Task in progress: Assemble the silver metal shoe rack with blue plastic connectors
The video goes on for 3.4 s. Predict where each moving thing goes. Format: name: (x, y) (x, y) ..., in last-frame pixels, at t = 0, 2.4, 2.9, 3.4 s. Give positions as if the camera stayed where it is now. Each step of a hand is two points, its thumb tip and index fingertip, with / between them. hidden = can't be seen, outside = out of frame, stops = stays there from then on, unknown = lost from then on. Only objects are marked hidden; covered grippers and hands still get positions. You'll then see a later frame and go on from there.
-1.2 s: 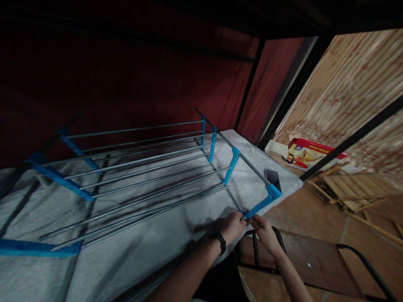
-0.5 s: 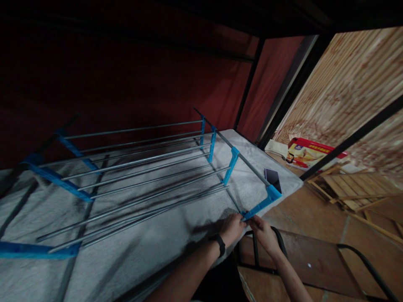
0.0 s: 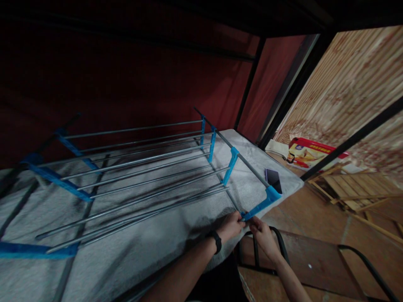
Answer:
silver shoe rack with blue connectors: (156, 179) (163, 194) (162, 190) (167, 189)
silver metal rod: (162, 270) (184, 264) stops
left hand: (244, 225)/(244, 225) outside outside outside

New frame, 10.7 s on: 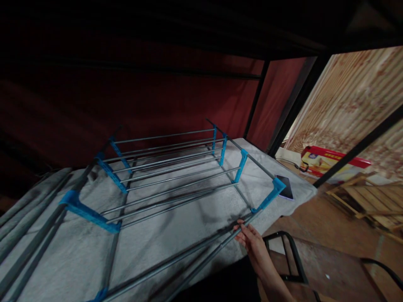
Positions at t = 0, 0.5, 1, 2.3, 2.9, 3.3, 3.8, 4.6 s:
silver shoe rack with blue connectors: (179, 183) (179, 183) (179, 183) (181, 178) (182, 179) (176, 189) (176, 189) (172, 190)
silver metal rod: (196, 270) (190, 265) (187, 256) (183, 255) (184, 256) (188, 255) (198, 251) (198, 253)
right hand: (243, 226)/(239, 223) (243, 222)/(239, 220) (246, 222)/(244, 221) (265, 214)/(263, 204) (264, 215)/(262, 204) (272, 224)/(280, 211) (202, 251)/(191, 242) (148, 286)/(136, 283)

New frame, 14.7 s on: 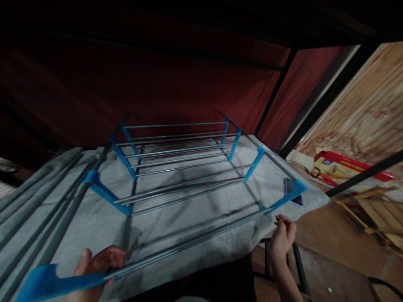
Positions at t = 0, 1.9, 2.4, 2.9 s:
right hand: (281, 218)/(279, 216) (199, 244)/(206, 236) (195, 247)/(202, 239) (197, 246)/(203, 239)

